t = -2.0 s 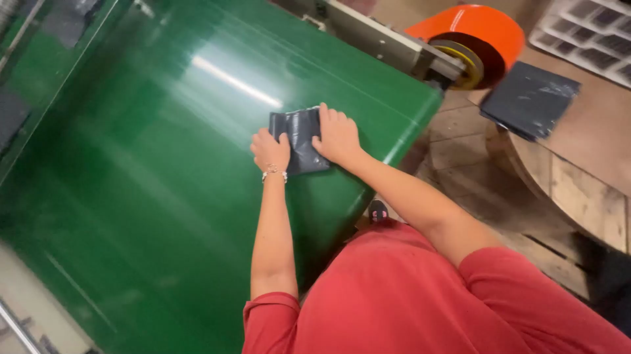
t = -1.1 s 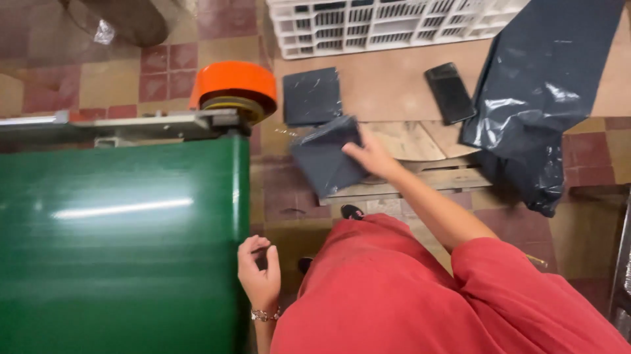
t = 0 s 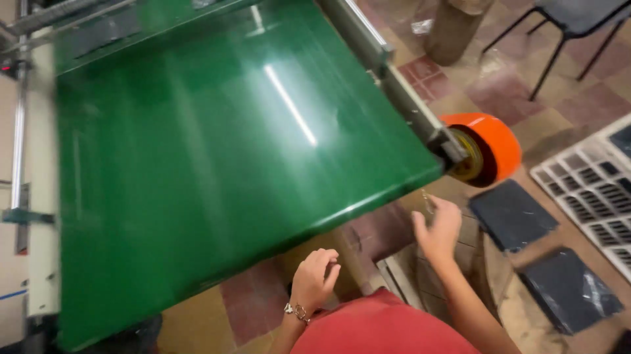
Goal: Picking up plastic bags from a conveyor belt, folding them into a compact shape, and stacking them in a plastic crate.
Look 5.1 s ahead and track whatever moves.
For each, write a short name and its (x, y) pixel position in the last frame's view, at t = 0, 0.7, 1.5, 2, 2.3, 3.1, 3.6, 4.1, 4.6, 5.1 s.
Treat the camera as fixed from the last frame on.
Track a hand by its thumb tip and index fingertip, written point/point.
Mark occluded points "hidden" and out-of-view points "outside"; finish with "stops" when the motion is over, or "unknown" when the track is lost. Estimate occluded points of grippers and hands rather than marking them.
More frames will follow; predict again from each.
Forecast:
left hand: (336, 265)/(337, 260) (182, 266)/(181, 260) (186, 250)/(186, 249) (186, 249)/(186, 248) (186, 249)/(187, 248) (187, 250)/(187, 248) (196, 243)/(195, 239) (245, 251)/(244, 245) (277, 240)/(270, 225) (301, 242)/(295, 216)
right hand: (416, 213)/(428, 197) (275, 210)/(279, 197) (274, 210)/(279, 198) (273, 210)/(278, 197) (274, 210)/(278, 197) (274, 210)/(278, 198) (287, 201)/(290, 189) (334, 187)/(341, 174) (352, 173)/(363, 161) (360, 167)/(380, 155)

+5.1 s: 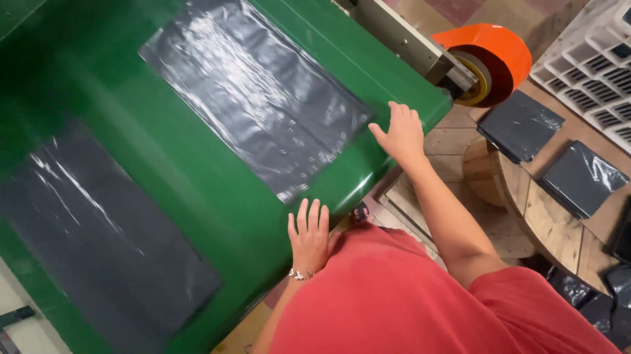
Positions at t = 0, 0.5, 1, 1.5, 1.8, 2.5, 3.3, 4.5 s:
dark grey plastic bag: (256, 96) (283, 118) (309, 135) (275, 119) (273, 115) (275, 109) (270, 104) (280, 119)
left hand: (339, 231)/(325, 209) (330, 225)/(323, 225) (324, 239)/(320, 245) (192, 105)/(192, 107) (196, 93)/(187, 97) (226, 106)/(209, 101) (244, 102)/(255, 103) (291, 120)/(268, 101)
right hand: (372, 128)/(391, 107) (385, 147)/(403, 141) (414, 157)/(410, 159) (288, 41)/(294, 39) (265, 39)/(272, 37) (273, 58)/(269, 46) (267, 48)/(264, 39) (260, 134)/(248, 102)

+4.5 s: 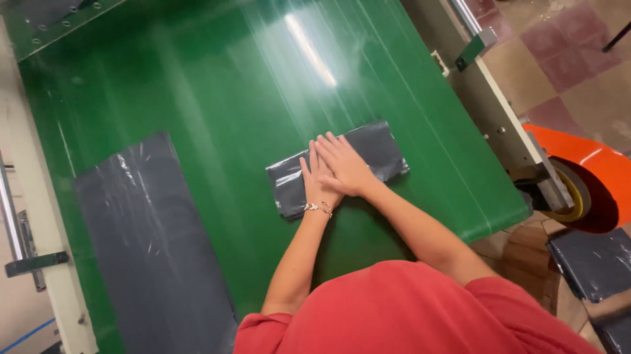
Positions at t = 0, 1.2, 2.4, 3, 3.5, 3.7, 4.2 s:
dark grey plastic bag: (338, 167) (367, 167) (354, 169) stops
dark grey plastic bag: (153, 251) (153, 251) (170, 226) (193, 182) (179, 195) (184, 204) (180, 211)
left hand: (349, 172)/(333, 146) (340, 160)/(329, 168) (99, 342)/(96, 336) (88, 183)/(66, 176) (40, 213)/(104, 201) (75, 227)/(102, 217) (144, 232)/(115, 213)
right hand: (314, 182)/(314, 144) (391, 175)/(387, 175) (188, 291)/(184, 286) (162, 149)/(157, 124) (139, 182)/(134, 175) (172, 221)/(156, 225) (122, 247)/(116, 215)

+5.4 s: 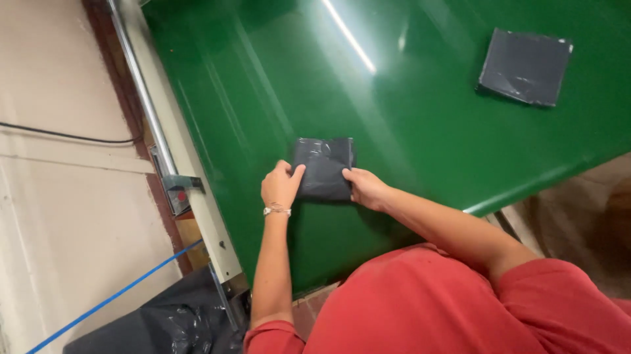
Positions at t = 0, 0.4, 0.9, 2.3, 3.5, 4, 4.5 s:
dark grey plastic bag: (525, 67) (525, 67) (529, 58) outside outside outside hidden
dark grey plastic bag: (323, 169) (375, 153) (556, 55) outside outside outside hidden
left hand: (304, 167)/(291, 172) (359, 151)/(348, 152) (509, 48)/(489, 52) outside outside outside outside
right hand: (339, 170)/(335, 171) (381, 163)/(387, 142) (559, 64)/(590, 30) outside outside outside unknown

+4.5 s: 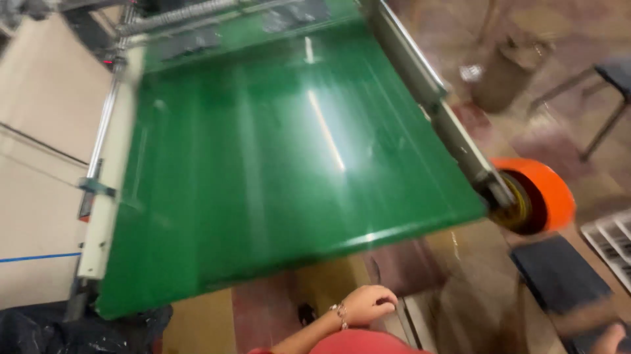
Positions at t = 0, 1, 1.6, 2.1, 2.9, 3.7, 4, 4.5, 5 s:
dark grey plastic bag: (296, 15) (296, 15) (296, 15) (296, 15) (339, 159) (339, 158) (330, 154) (321, 161) (329, 184)
left hand: (391, 305)/(395, 305) (207, 262)/(210, 259) (257, 239)/(258, 237) (289, 238)/(288, 233) (328, 259)/(329, 233) (325, 234)/(321, 235) (324, 228)/(322, 227) (299, 207)/(297, 209) (283, 158)/(280, 162)

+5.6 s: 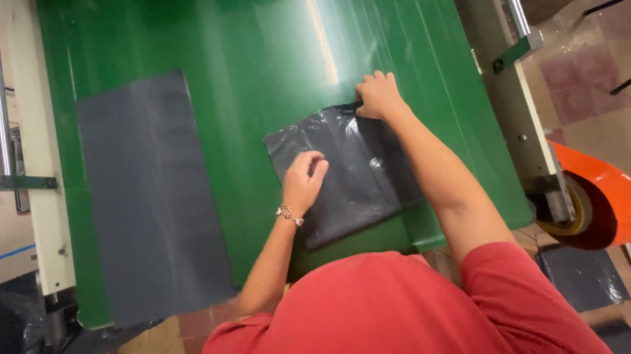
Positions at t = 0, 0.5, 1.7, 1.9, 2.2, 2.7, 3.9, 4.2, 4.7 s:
dark grey plastic bag: (345, 175) (349, 202) (362, 202) (381, 213) (379, 194) (371, 207) (365, 193) stops
dark grey plastic bag: (155, 200) (155, 200) (155, 200) (155, 200) (155, 200) (155, 200) (154, 170) (169, 158) (182, 135)
left hand: (320, 158)/(320, 156) (263, 193)/(293, 185) (327, 244)/(321, 245) (361, 244)/(355, 241) (347, 171)/(343, 190) (341, 240)/(321, 210) (78, 225)/(74, 215) (84, 150)/(85, 139) (92, 100)/(69, 85)
right hand: (357, 113)/(363, 97) (404, 195)/(398, 196) (342, 249)/(331, 220) (353, 257)/(351, 245) (399, 205)/(393, 208) (390, 244)/(394, 233) (161, 208)/(161, 199) (177, 144)/(173, 133) (180, 83)/(176, 62)

